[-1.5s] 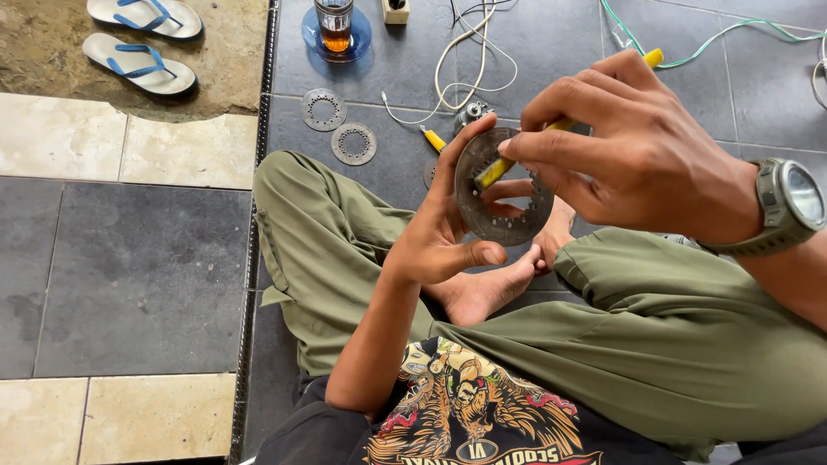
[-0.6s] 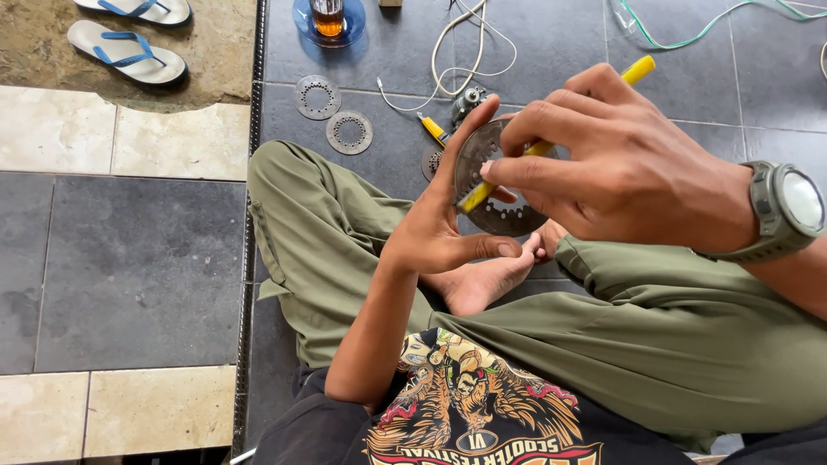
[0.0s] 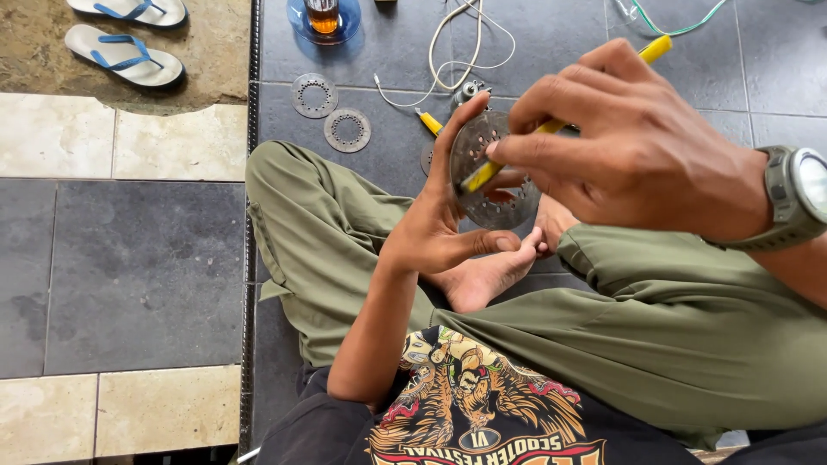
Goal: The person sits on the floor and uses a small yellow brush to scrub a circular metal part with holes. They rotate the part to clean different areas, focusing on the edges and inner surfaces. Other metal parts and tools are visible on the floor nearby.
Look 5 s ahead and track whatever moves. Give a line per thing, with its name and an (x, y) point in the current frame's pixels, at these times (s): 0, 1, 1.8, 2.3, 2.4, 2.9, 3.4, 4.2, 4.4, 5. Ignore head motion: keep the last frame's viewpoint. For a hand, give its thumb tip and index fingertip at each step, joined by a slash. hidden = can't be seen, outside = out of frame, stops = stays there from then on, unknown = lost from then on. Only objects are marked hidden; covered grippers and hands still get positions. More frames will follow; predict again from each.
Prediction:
small yellow brush: (565, 116) (564, 114) (561, 110) (551, 127) (557, 110) (550, 132) (557, 114) (543, 138) (550, 127) (555, 116)
left hand: (511, 246)/(471, 102) (450, 168)/(476, 99) (450, 186)/(478, 109) (432, 159)/(472, 108) (431, 168)/(467, 100) (444, 177)/(485, 100) (441, 183)/(481, 105) (436, 165)/(479, 106) (430, 168)/(474, 99) (435, 177)/(475, 98)
right hand: (515, 150)/(499, 159) (514, 142)/(495, 153) (517, 146)/(497, 156) (506, 167)/(485, 172) (508, 151)/(484, 156) (504, 176)/(485, 182) (517, 148)/(493, 161) (505, 175)/(481, 185) (505, 165)/(487, 174) (511, 150)/(492, 161)

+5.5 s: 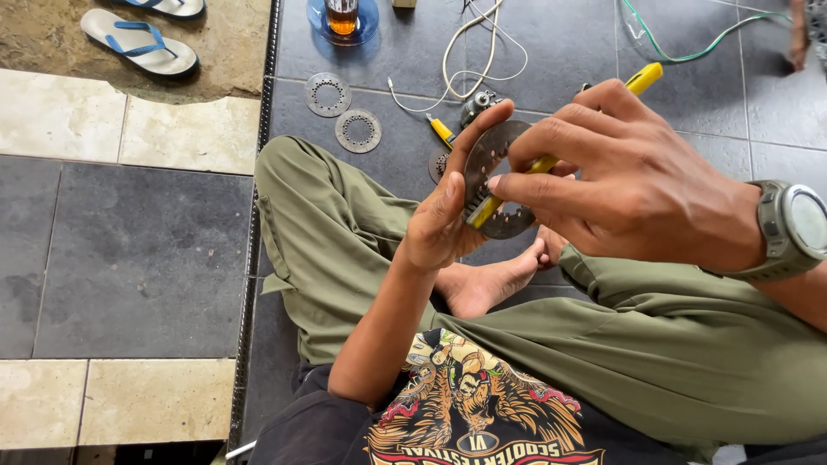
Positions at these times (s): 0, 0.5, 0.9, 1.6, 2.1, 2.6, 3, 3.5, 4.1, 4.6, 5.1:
small yellow brush: (565, 146) (581, 122) (581, 124) (580, 130) (580, 140) (586, 141) (589, 141) (621, 109) (610, 124) (608, 118) (587, 141)
left hand: (460, 178)/(506, 107) (465, 184)/(505, 112) (467, 183)/(507, 113) (462, 177)/(506, 111) (454, 174)/(500, 106) (460, 179)/(499, 105) (472, 185)/(497, 112) (478, 201)/(499, 107) (474, 211)/(489, 109) (463, 204)/(478, 100) (455, 209)/(467, 99)
right hand: (524, 182)/(498, 186) (537, 152)/(517, 163) (528, 159)/(513, 166) (521, 166)/(509, 169) (528, 165)/(508, 159) (529, 161)/(513, 150) (529, 165)/(518, 152) (560, 127)/(551, 118) (553, 144)/(527, 149) (543, 131)/(529, 137) (528, 162)/(499, 168)

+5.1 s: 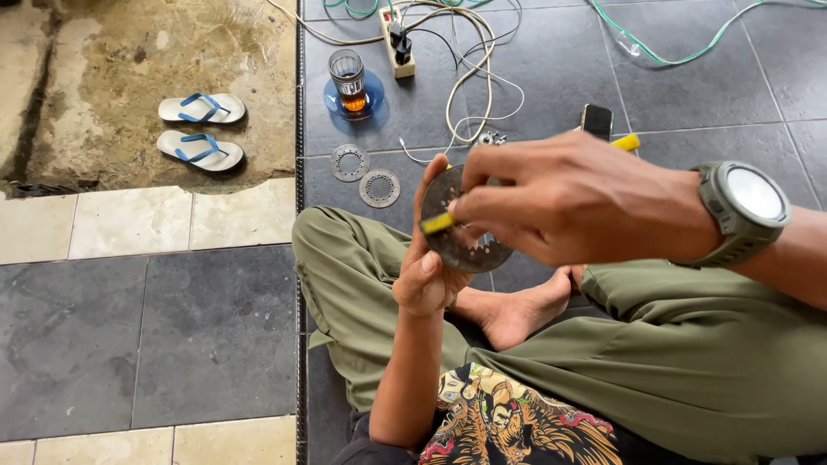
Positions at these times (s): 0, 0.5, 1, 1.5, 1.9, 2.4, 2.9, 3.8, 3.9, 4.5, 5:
small yellow brush: (530, 183) (544, 144) (527, 161) (533, 129) (524, 133) (514, 156) (511, 145) (524, 140) (520, 151) (529, 138) (539, 117)
left hand: (437, 257)/(441, 159) (429, 260)/(436, 158) (433, 260)/(443, 160) (429, 266)/(438, 165) (418, 263)/(431, 163) (436, 258)/(440, 156) (441, 260)/(456, 160) (441, 261)/(456, 163) (443, 260)/(457, 163) (445, 265)/(459, 165) (435, 259)/(456, 159)
right hand: (484, 210)/(459, 219) (486, 181)/(476, 174) (472, 205)/(461, 197) (486, 162)/(471, 168) (479, 156)/(462, 170) (463, 191)/(458, 200) (474, 167)/(461, 184) (491, 174)/(483, 186) (489, 189)/(481, 203) (492, 177)/(486, 189) (507, 142)/(476, 164)

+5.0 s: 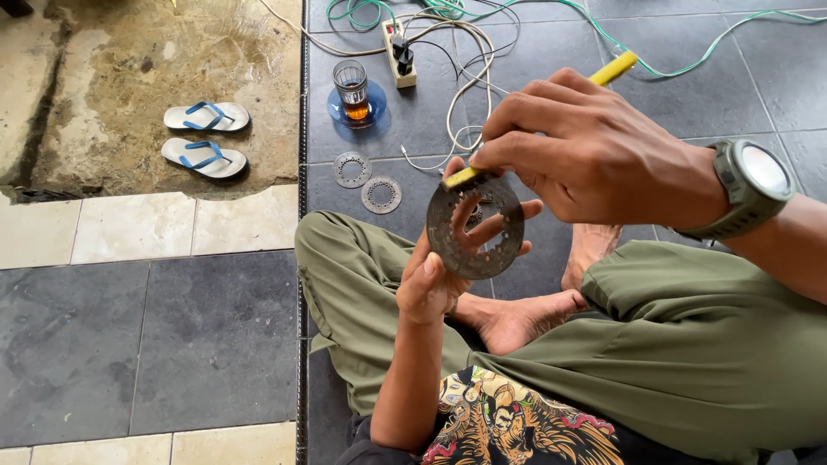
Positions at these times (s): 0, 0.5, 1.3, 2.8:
small yellow brush: (539, 121) (540, 126) (540, 128) (569, 131)
left hand: (438, 259)/(458, 163) (434, 256)/(466, 167) (434, 255)/(483, 179) (439, 263)/(465, 177)
right hand: (508, 145)/(478, 166) (502, 155)/(483, 166) (517, 151)/(483, 172) (525, 162)/(508, 170)

